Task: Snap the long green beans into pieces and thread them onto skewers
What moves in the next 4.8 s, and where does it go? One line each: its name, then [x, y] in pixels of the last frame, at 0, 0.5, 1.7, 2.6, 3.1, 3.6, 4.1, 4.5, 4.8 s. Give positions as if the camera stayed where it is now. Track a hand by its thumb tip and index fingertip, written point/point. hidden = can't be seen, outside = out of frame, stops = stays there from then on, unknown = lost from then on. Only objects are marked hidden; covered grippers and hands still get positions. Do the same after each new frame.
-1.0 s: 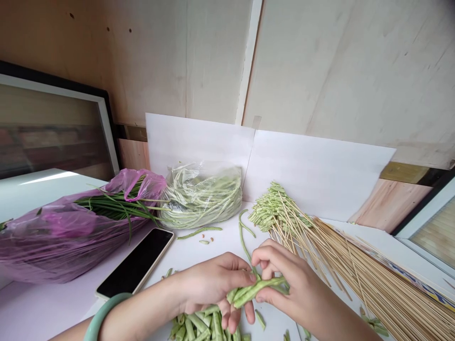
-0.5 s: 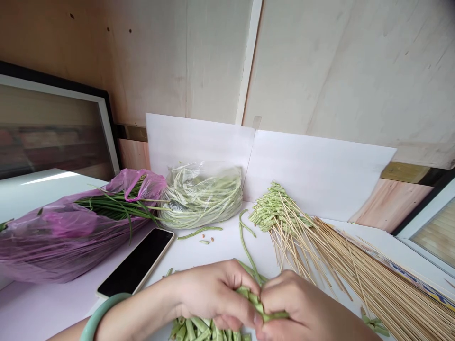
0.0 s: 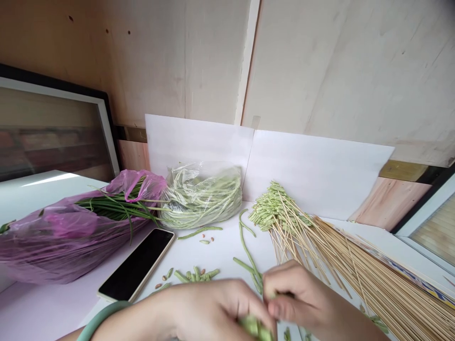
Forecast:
bunch of green bean pieces: [256, 328] [237, 258] [245, 267] [243, 259] [247, 269] [234, 286] hidden hidden hidden
long curved green bean: [246, 249] [246, 249] [246, 249] [246, 249] [246, 249] [246, 249] [247, 248] [244, 239] [256, 244]
right hand: [264, 299]/[289, 320] [269, 251]/[250, 236] [256, 261]/[258, 259] [257, 264]/[266, 290] [263, 258]/[277, 285] [314, 281]/[329, 292] [264, 272]/[266, 287] [245, 254]/[251, 265] [246, 257]/[248, 264]

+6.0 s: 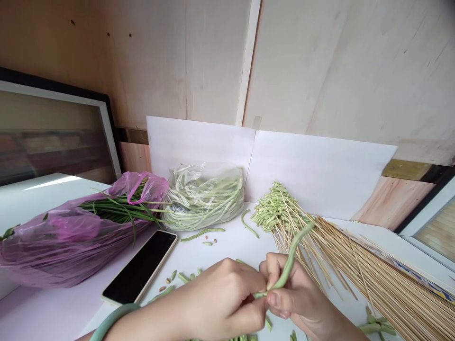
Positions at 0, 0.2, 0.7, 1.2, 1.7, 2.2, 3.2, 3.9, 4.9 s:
long curved green bean: [291, 256] [298, 249] [293, 260] [312, 252] [310, 229] [281, 250] hidden [297, 290] [309, 327]
left hand: [264, 310]/[267, 327] [276, 319]/[262, 328] outside/[235, 339] [253, 245]/[243, 277] [235, 245]/[233, 231] [270, 281]/[253, 281] outside [266, 279]/[255, 291] [285, 324]/[254, 330]
right hand: [269, 300]/[280, 291] [262, 297]/[281, 300] [292, 306]/[307, 333] [281, 252]/[293, 289] [263, 256]/[268, 261] [256, 254]/[261, 270] [287, 317]/[289, 299] [256, 289]/[268, 284] [253, 331]/[283, 334]

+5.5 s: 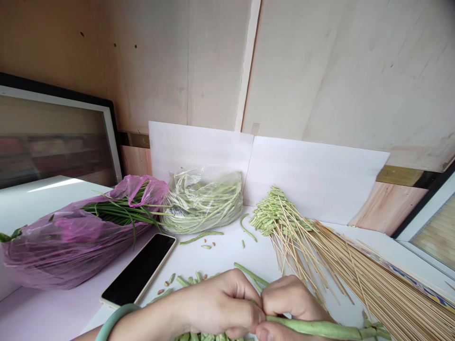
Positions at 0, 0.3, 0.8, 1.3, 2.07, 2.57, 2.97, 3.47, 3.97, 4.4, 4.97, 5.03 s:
long curved green bean: [313, 328] [307, 310] [300, 286] [272, 275] [267, 270] [266, 268] [264, 266] [263, 265] [252, 283] [247, 291] hidden hidden

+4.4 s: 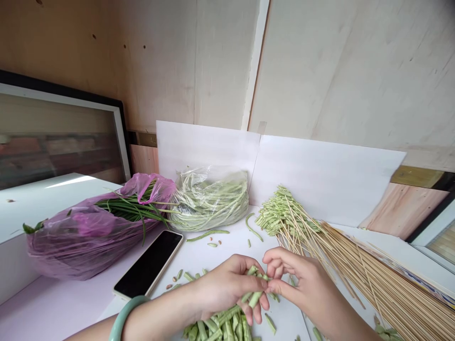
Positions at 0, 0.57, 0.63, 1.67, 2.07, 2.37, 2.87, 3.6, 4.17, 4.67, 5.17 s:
long green bean: [271, 283] [259, 274] [259, 274] [266, 267] [271, 276] [276, 285] [272, 290] [271, 299] [270, 276] [265, 273] [266, 266]
left hand: [273, 281]/[268, 284] [238, 289]/[232, 284] [238, 287]/[231, 281] [251, 264]/[242, 276] [275, 282]/[255, 298] [274, 279]/[260, 304] [275, 294]/[259, 316] [269, 307]/[260, 317] [266, 267]/[263, 290] [267, 270]/[264, 291] [270, 267]/[264, 286]
right hand: [271, 278]/[265, 271] [268, 275]/[265, 284] [267, 274]/[264, 284] [257, 273]/[249, 263] [264, 281]/[265, 298] [273, 286]/[273, 307] [271, 288]/[269, 313] [273, 273]/[270, 307] [270, 272]/[274, 303] [268, 268]/[261, 300] [269, 255]/[273, 288]

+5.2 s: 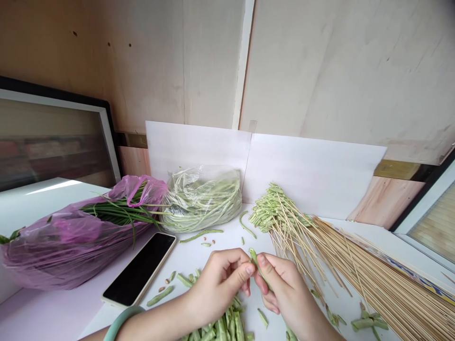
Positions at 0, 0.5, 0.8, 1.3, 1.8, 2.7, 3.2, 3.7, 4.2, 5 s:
long green bean: [256, 262] [282, 275] [275, 264] [261, 268] [268, 282] [254, 261] [255, 266] [280, 263] [260, 271] [250, 257]
left hand: [258, 264]/[254, 283] [274, 321]/[268, 337] [270, 317]/[256, 304] [255, 269]/[248, 277] [257, 280]/[257, 298] [249, 257]/[258, 280] [253, 261]/[259, 289] [277, 303]/[272, 337] [252, 253]/[252, 274] [253, 257]/[247, 277]
right hand: [258, 251]/[263, 284] [268, 234]/[259, 251] [264, 237]/[254, 249] [260, 269]/[256, 270] [258, 293]/[266, 285] [260, 264]/[249, 260] [256, 262]/[251, 283] [272, 236]/[266, 249] [264, 272]/[246, 257] [253, 260]/[255, 288]

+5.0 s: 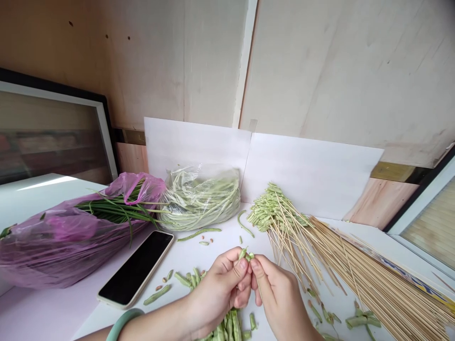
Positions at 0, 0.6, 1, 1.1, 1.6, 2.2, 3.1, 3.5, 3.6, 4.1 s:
long green bean: [249, 257] [266, 258] [255, 264] [255, 266] [263, 265] [264, 279] [260, 273] [270, 278] [271, 279] [265, 283]
left hand: [252, 257]/[246, 276] [237, 238]/[237, 252] [246, 245]/[247, 264] [252, 252]/[249, 268] [259, 268]/[246, 276] [256, 281]/[255, 288] [254, 271]/[247, 283] [254, 280]/[249, 288] [252, 280]/[246, 288] [245, 246]/[238, 265]
right hand: [252, 260]/[253, 287] [265, 257]/[252, 246] [257, 265]/[246, 241] [256, 268]/[247, 246] [260, 268]/[268, 263] [268, 260]/[269, 279] [264, 256]/[260, 277] [266, 261]/[264, 279] [266, 261]/[265, 281] [260, 261]/[263, 286]

